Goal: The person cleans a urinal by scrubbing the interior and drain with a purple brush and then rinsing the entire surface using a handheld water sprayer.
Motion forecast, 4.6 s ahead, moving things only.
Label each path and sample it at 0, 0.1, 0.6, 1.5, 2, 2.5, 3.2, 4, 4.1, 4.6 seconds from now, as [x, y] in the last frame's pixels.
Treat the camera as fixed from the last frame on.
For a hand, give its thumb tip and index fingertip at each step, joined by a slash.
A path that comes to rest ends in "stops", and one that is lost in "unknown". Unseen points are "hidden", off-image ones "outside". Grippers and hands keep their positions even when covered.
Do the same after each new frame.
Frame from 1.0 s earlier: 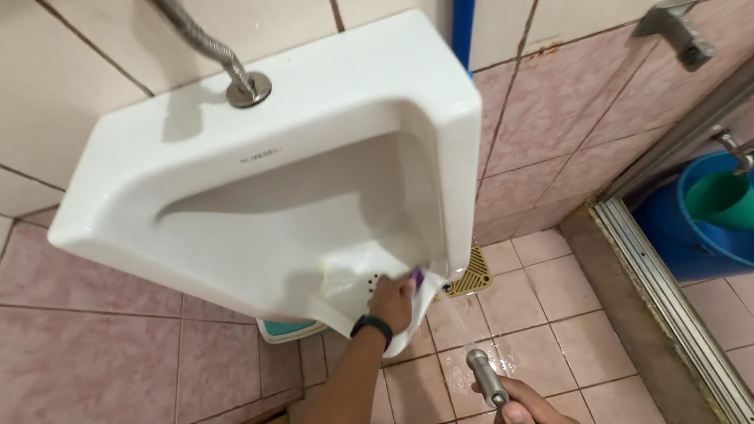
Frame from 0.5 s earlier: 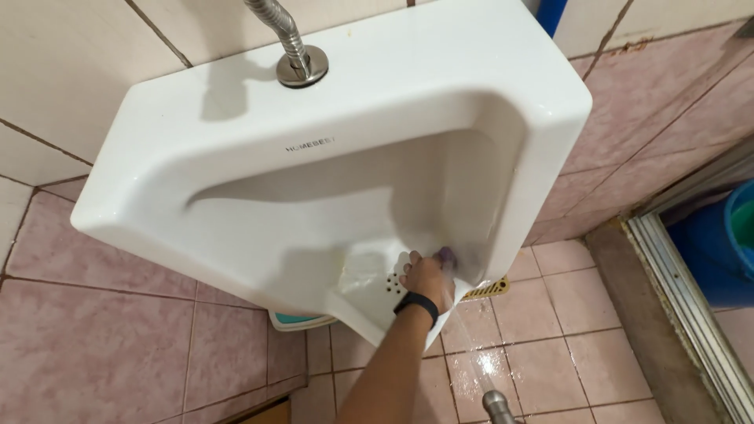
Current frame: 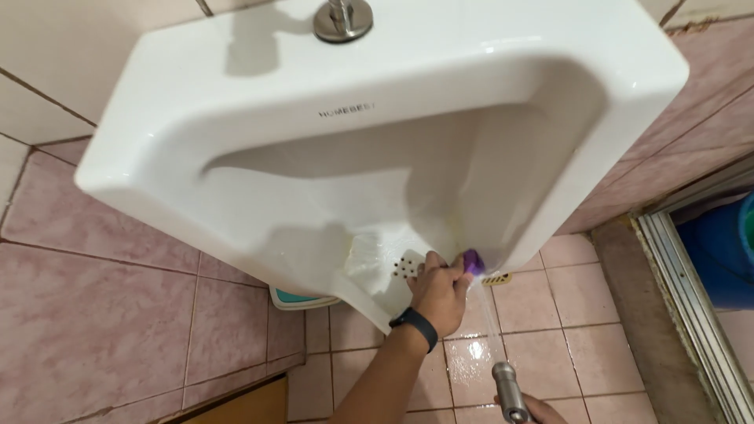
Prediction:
purple scrub brush: [471, 263] [461, 251] [457, 260] [457, 258] [452, 267] [451, 266] [442, 260] [375, 255] [367, 255] [327, 252]
metal handheld water sprayer: [509, 392] [510, 386] [497, 386] [506, 375] [511, 378] [503, 369] [502, 367] [492, 388] [482, 386] [435, 407]
left hand: [467, 282]/[464, 265] [456, 264]/[455, 249] [459, 274]/[452, 261] [457, 288]/[447, 264] [451, 278]/[452, 268] [449, 275]/[451, 269] [444, 271]/[441, 251] [401, 305]/[400, 296] [373, 285]/[370, 278] [358, 281]/[352, 273]
right hand: [509, 413]/[497, 391] [520, 417]/[507, 395] [511, 418]/[498, 394] [518, 410]/[504, 385] [523, 410]/[509, 390] [516, 407]/[502, 385] [514, 399]/[503, 377] [502, 414]/[491, 393] [492, 417]/[483, 394] outside/[443, 405]

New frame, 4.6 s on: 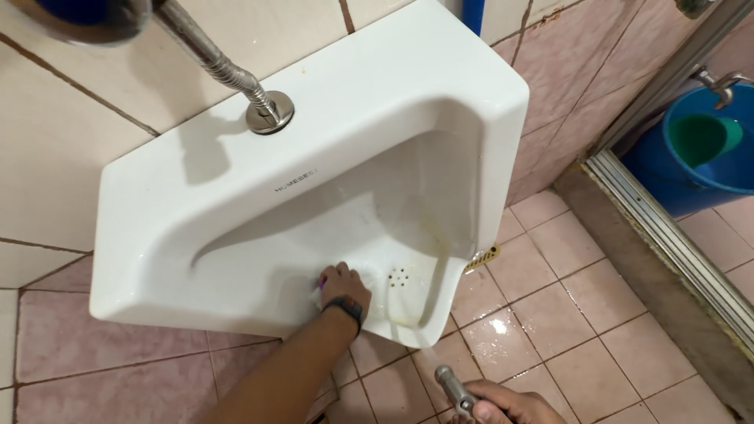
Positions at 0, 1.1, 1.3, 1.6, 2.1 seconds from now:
purple scrub brush: [322, 283] [399, 282] [387, 288] [428, 315] [433, 331]
metal handheld water sprayer: [455, 391] [446, 315] [445, 318] [442, 329] [462, 343]
left hand: [357, 301]/[350, 294] [407, 293]/[396, 276] [400, 296]/[385, 280] [420, 333]/[418, 315] [432, 345]/[421, 325]
right hand: [480, 400]/[461, 387] [451, 337]/[452, 318] [455, 340]/[445, 328] [456, 345]/[441, 341] [476, 358]/[453, 352]

